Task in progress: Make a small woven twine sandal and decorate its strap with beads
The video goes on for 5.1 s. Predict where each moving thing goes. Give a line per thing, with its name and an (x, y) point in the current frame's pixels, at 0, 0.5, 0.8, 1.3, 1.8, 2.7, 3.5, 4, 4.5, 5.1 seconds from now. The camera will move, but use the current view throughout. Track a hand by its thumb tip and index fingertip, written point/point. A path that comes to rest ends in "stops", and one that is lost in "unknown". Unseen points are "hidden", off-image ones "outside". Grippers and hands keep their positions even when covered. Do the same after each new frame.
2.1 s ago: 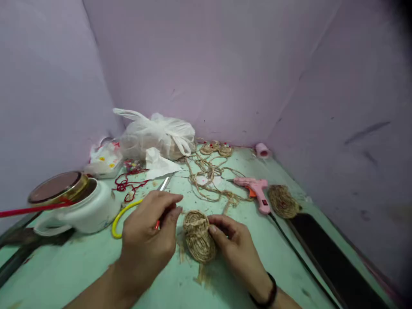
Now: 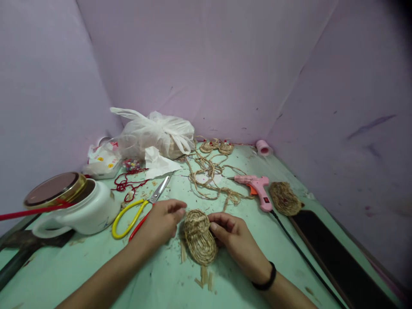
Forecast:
plain woven twine sandal: (200, 237) (200, 239) (200, 239) (206, 232) (205, 233) (205, 233) (204, 233) (207, 231) (210, 227) (198, 224)
left hand: (187, 209)/(189, 209) (190, 216)/(192, 220) (191, 216)/(193, 221) (192, 241)/(204, 206) (188, 233)/(202, 223) (190, 241)/(203, 212) (197, 243)/(210, 225) (201, 235)/(201, 210) (199, 222)/(195, 209) (194, 225)/(190, 222)
right hand: (206, 224)/(204, 223) (206, 224)/(204, 223) (206, 224)/(204, 224) (212, 217)/(212, 215) (211, 219)/(213, 217) (210, 222)/(213, 220) (211, 224)/(218, 223) (217, 219)/(225, 220) (219, 217)/(226, 218) (214, 231)/(220, 213)

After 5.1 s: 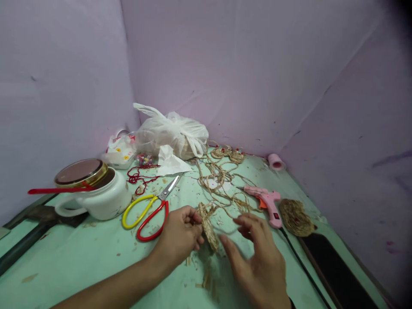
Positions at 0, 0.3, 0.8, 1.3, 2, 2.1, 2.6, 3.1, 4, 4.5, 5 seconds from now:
left hand: (203, 228)/(200, 224) (209, 236)/(210, 231) (207, 237)/(206, 235) (207, 236)/(206, 239) (204, 231)/(203, 244) (203, 231)/(203, 244) (203, 228)/(202, 243) (201, 230)/(195, 244) (195, 228)/(193, 243) (198, 235)/(199, 239) (198, 224)/(191, 233)
right hand: (223, 237)/(232, 220) (221, 245)/(216, 232) (216, 243)/(211, 235) (215, 241)/(213, 225) (216, 238)/(210, 229) (216, 239)/(210, 229) (216, 240)/(210, 229) (215, 240)/(212, 229) (235, 226)/(235, 213) (218, 239)/(214, 236) (222, 227)/(223, 228)

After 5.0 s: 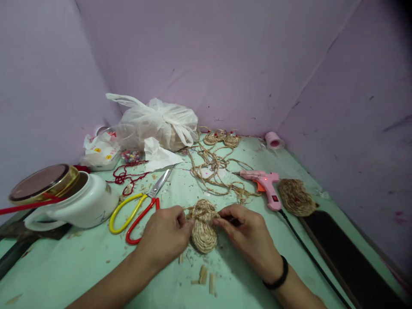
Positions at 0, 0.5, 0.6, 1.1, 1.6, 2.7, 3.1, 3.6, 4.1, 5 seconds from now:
plain woven twine sandal: (203, 226) (204, 225) (204, 224) (207, 225) (210, 226) (207, 224) (201, 220) (197, 215) stops
twine sandal with white beads: (297, 197) (297, 197) (297, 197) (297, 197) (297, 197) (299, 196) (310, 190) (239, 219) (239, 219) (280, 182)
left hand: (190, 219)/(184, 230) (196, 217)/(194, 217) (196, 216)/(194, 215) (198, 223)/(193, 223) (200, 227)/(195, 220) (202, 221)/(195, 211) (196, 216)/(191, 208) (191, 211)/(186, 203) (193, 209)/(187, 204) (192, 211)/(189, 208)
right hand: (216, 220)/(218, 220) (221, 219)/(215, 220) (221, 219)/(216, 220) (214, 220)/(217, 220) (218, 223)/(220, 218) (310, 184)/(310, 177) (301, 203)/(311, 208) (282, 206)/(272, 198) (271, 206)/(264, 204) (280, 174)/(279, 180)

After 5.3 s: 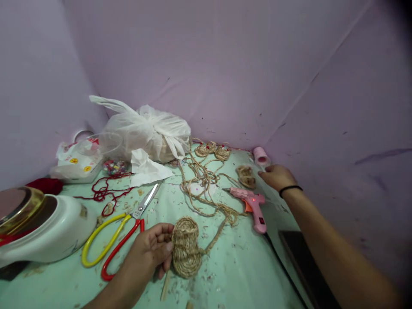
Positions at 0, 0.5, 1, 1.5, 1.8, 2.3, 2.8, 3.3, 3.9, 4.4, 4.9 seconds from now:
plain woven twine sandal: (186, 247) (192, 256) (190, 284) (186, 290) (184, 279) (187, 283) (185, 286) (184, 284) (188, 293) (188, 283) (183, 280)
left hand: (179, 240)/(176, 234) (186, 258)/(180, 250) (183, 264)/(190, 242) (186, 272)/(191, 271) (193, 279)/(193, 251) (188, 272)/(189, 242) (188, 275)/(190, 246) (189, 274)/(188, 248) (185, 280)/(192, 249) (190, 265)/(191, 252) (167, 241)/(166, 220)
right hand: (258, 168)/(257, 167) (205, 254)/(197, 249) (200, 277)/(198, 287) (198, 281)/(191, 280) (200, 274)/(194, 275) (197, 274)/(189, 273) (196, 275)/(191, 277) (195, 277)/(193, 284) (198, 277)/(196, 272) (209, 258)/(200, 256) (216, 264)/(207, 265)

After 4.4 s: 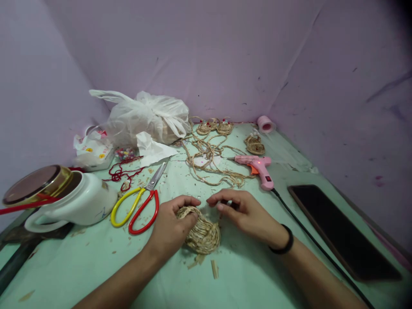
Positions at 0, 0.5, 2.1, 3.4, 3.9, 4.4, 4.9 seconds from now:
scissors with yellow and red handles: (145, 195) (145, 195) (145, 195) hidden hidden (188, 254) (189, 254)
left hand: (199, 214)/(200, 206) (174, 192)/(173, 182) (177, 205)/(177, 206) unknown
right hand: (216, 207)/(207, 207) (225, 215)/(216, 217) (211, 210)/(206, 212) (223, 217)/(229, 199) (223, 225)/(236, 208) (223, 224)/(238, 210) (221, 222)/(235, 215)

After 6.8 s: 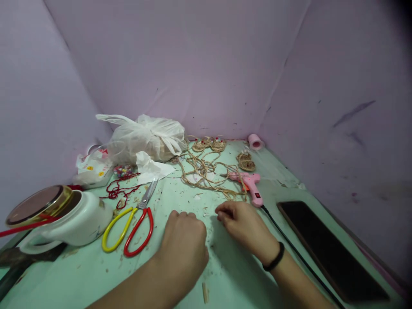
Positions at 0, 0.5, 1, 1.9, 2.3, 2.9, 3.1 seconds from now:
plain woven twine sandal: (187, 247) (187, 247) (195, 245) (194, 243) (191, 240) (192, 242) (193, 249)
left hand: (201, 231)/(201, 238) (179, 228)/(187, 231) (183, 234)/(192, 232) (184, 234)/(193, 235) (186, 230)/(191, 211) (189, 232)/(190, 225) (191, 234)/(191, 229)
right hand: (221, 215)/(214, 217) (191, 240)/(193, 240) (193, 237)/(198, 234) (192, 234)/(196, 234) (191, 237)/(196, 235) (196, 227)/(195, 230) (195, 238)/(195, 238)

